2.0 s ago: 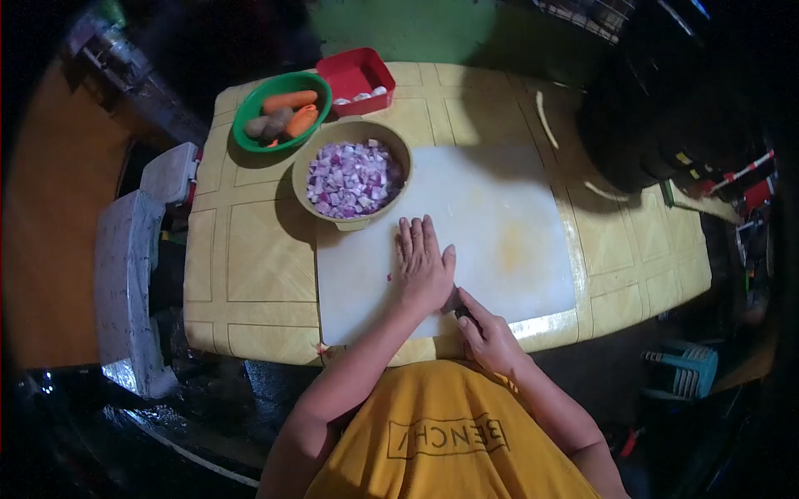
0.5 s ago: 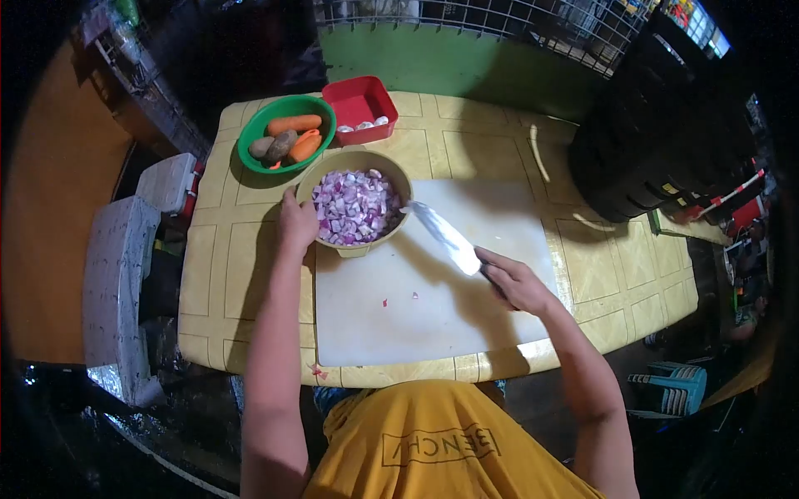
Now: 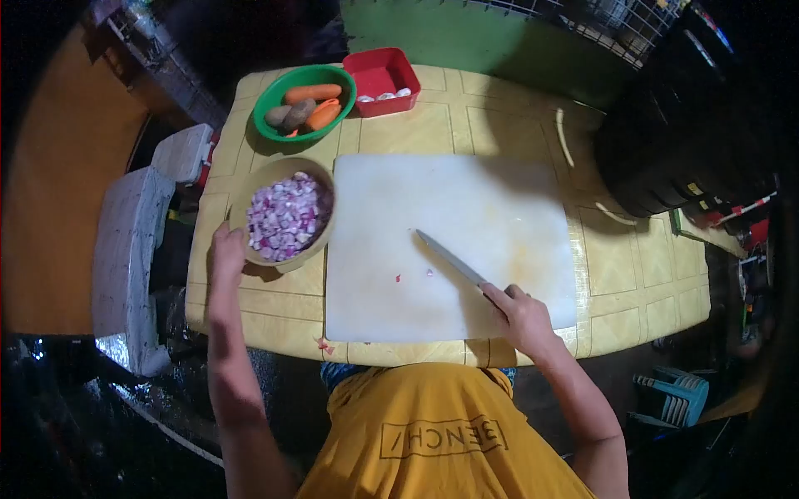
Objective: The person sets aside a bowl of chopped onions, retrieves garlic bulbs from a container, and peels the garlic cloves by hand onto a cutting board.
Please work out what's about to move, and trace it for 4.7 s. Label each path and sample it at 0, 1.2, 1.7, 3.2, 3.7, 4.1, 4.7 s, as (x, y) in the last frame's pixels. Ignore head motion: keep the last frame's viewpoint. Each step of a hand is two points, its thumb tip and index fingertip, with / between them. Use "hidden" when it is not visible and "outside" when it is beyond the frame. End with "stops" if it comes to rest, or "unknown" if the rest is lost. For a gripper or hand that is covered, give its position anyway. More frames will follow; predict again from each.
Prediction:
tan bowl of chopped onions: (283, 213) (257, 230) stops
black-handled kitchen knife: (464, 269) (431, 248) (519, 237) (531, 245) stops
red square container: (381, 81) (381, 81) (382, 69) (402, 117) stops
white garlic bulb: hidden hidden hidden (455, 236) (441, 282) (430, 280) (432, 285)
left hand: (236, 230)/(237, 222) (287, 273)/(270, 277) (419, 98)/(400, 82) (448, 235)/(454, 218) (444, 297)/(443, 262) (433, 294)/(429, 265) (437, 304)/(427, 267)
right hand: (503, 309)/(487, 281) (474, 284)/(453, 259) (527, 275)/(529, 250) (456, 256)/(461, 219) (455, 296)/(445, 268) (446, 290)/(444, 270) (449, 296)/(450, 290)

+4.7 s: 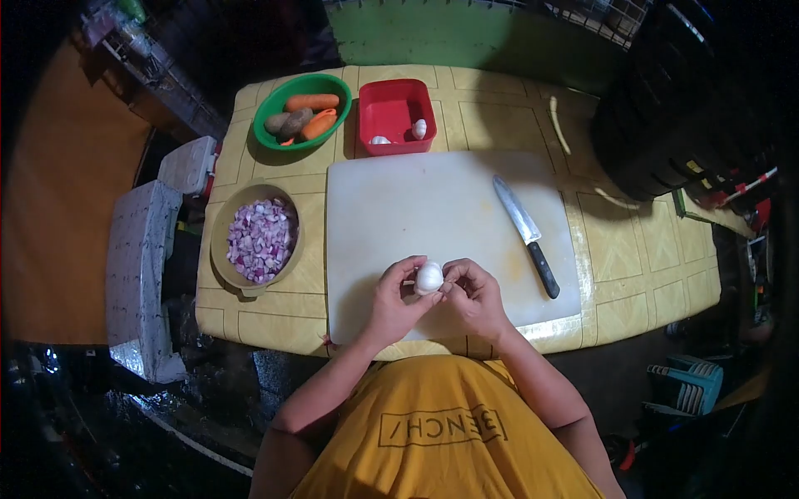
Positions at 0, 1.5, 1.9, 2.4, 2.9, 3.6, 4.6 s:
black-handled kitchen knife: (528, 233) (528, 233) (522, 225) (522, 224) (523, 227) (524, 225) (289, 334)
white garlic bulb: (428, 277) (388, 312) (319, 342) (286, 349) (304, 345) (308, 347) (231, 345)
left hand: (434, 295)/(422, 260) (389, 312)/(388, 288) (327, 349)/(316, 328) (293, 355)/(277, 338) (318, 351)/(294, 335) (321, 351)/(298, 336) (214, 346)/(224, 337)
right hand: (446, 287)/(446, 281) (405, 312)/(407, 309) (522, 249)/(523, 230) (535, 262)/(535, 243) (534, 260)/(535, 242) (536, 258)/(538, 241) (302, 353)/(287, 337)

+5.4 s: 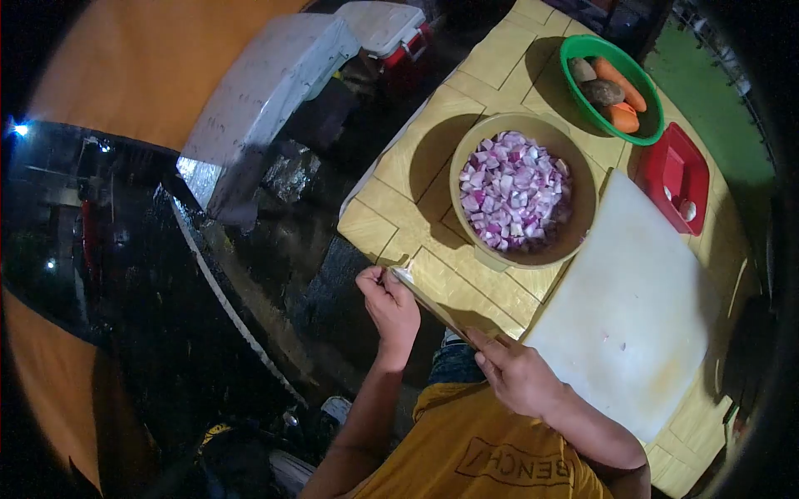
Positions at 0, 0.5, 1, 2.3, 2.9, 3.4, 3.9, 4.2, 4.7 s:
black-handled kitchen knife: (439, 313) (438, 301) (434, 297) (410, 275) (405, 278) (409, 278) (408, 279) (440, 294) (661, 337)
white garlic bulb: (398, 278) (400, 278) (401, 278) (401, 273) (395, 282) (395, 286) (397, 290) (428, 305) (575, 380)
papery garlic stem piece: hidden hidden hidden hidden hidden hidden (411, 265) (442, 289) (596, 359)
left hand: (390, 273)/(380, 270) (392, 274)/(383, 272) (391, 274)/(384, 271) (397, 271)/(386, 265) (383, 278)/(385, 270) (391, 290)/(385, 273) (407, 297)/(392, 275) (434, 315)/(422, 289) (585, 388)/(585, 372)
right hand: (482, 359)/(473, 329) (484, 361)/(474, 331) (477, 354)/(465, 324) (435, 312)/(430, 285) (433, 307)/(424, 283) (433, 304)/(427, 279) (441, 309)/(432, 283) (479, 342)/(472, 310) (607, 377)/(620, 344)

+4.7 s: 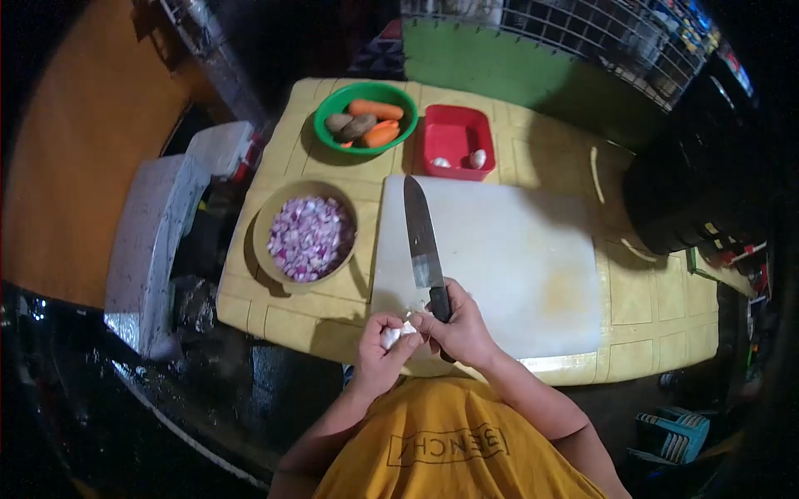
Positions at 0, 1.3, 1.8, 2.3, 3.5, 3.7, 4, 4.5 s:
black-handled kitchen knife: (427, 259) (606, 266) (606, 286) (599, 336) (582, 307) stops
white garlic bulb: (396, 336) (524, 331) (527, 338) (544, 336) (460, 296) (462, 297) hidden hidden
papery garlic stem piece: (413, 313) (521, 176) stops
left hand: (413, 338)/(402, 326) (524, 349)/(532, 307) (526, 353)/(535, 312) (543, 346)/(548, 319) (453, 289)/(451, 282) (454, 290)/(448, 288) (457, 289)/(455, 288) (458, 287)/(459, 285)
right hand: (415, 318)/(421, 290) (595, 284)/(598, 273) (593, 305)/(599, 293) (582, 378)/(593, 356) (462, 306)/(458, 289) (467, 305)/(461, 293) (462, 298)/(458, 283) (466, 289)/(457, 287)

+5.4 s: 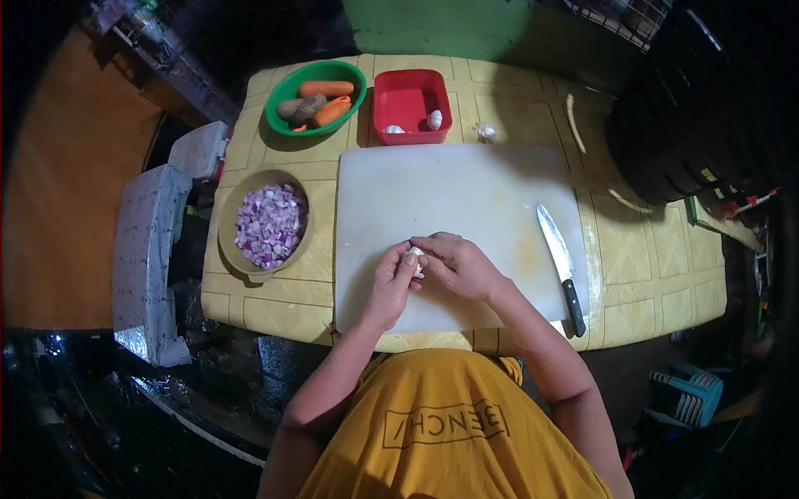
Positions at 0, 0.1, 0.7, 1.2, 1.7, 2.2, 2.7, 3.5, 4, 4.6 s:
white garlic bulb: (416, 259) (413, 257) (415, 247) (412, 255) (412, 259) (412, 255) (412, 244) (418, 249) (413, 236) (413, 237)
left hand: (413, 257)/(417, 247) (412, 256)/(415, 244) (401, 244)/(404, 234) (406, 249)/(414, 243) (404, 251)/(415, 250) (403, 238)/(414, 244) (402, 234)/(413, 242) (406, 234)/(417, 242) (409, 226)/(406, 239) (395, 216)/(398, 225)
right hand: (426, 264)/(417, 240) (425, 260)/(415, 240) (430, 252)/(417, 230) (422, 257)/(414, 242) (418, 243)/(413, 240) (416, 245)/(417, 243) (414, 244)/(414, 237) (430, 240)/(425, 230) (417, 241)/(415, 233) (425, 244)/(409, 218)

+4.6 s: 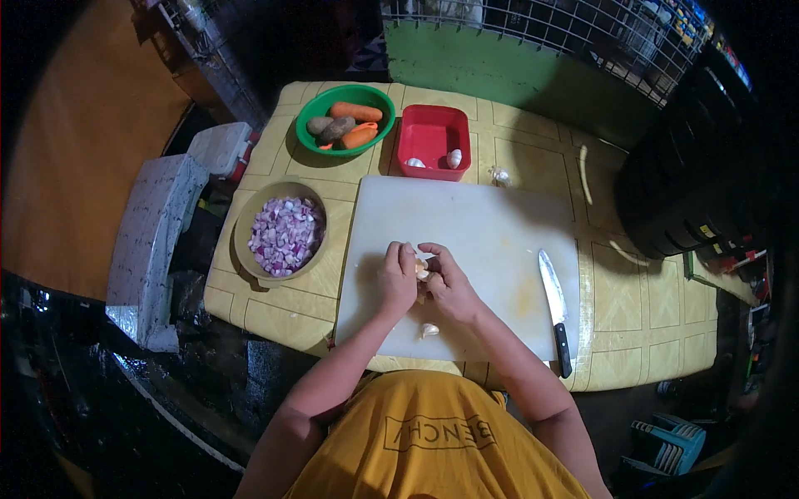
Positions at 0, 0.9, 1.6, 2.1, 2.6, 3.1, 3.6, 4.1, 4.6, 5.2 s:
white garlic bulb: (422, 267) (420, 253) (420, 249) (421, 258) (425, 259) (430, 260) (401, 252) (402, 253) (425, 252) (429, 246)
left hand: (408, 246)/(409, 254) (407, 238)/(412, 245) (419, 244)/(413, 255) (411, 240)/(408, 241) (430, 244)/(423, 256) (424, 243)/(424, 250) (405, 247)/(402, 250) (404, 252)/(399, 258) (410, 270)/(411, 247) (424, 251)/(427, 253)
right hand: (431, 275)/(420, 249) (433, 250)/(428, 246) (429, 254)/(424, 250) (421, 256)/(418, 254) (430, 256)/(428, 256) (433, 252)/(430, 249) (420, 264)/(419, 251) (409, 268)/(412, 266) (428, 248)/(427, 251) (436, 244)/(431, 240)

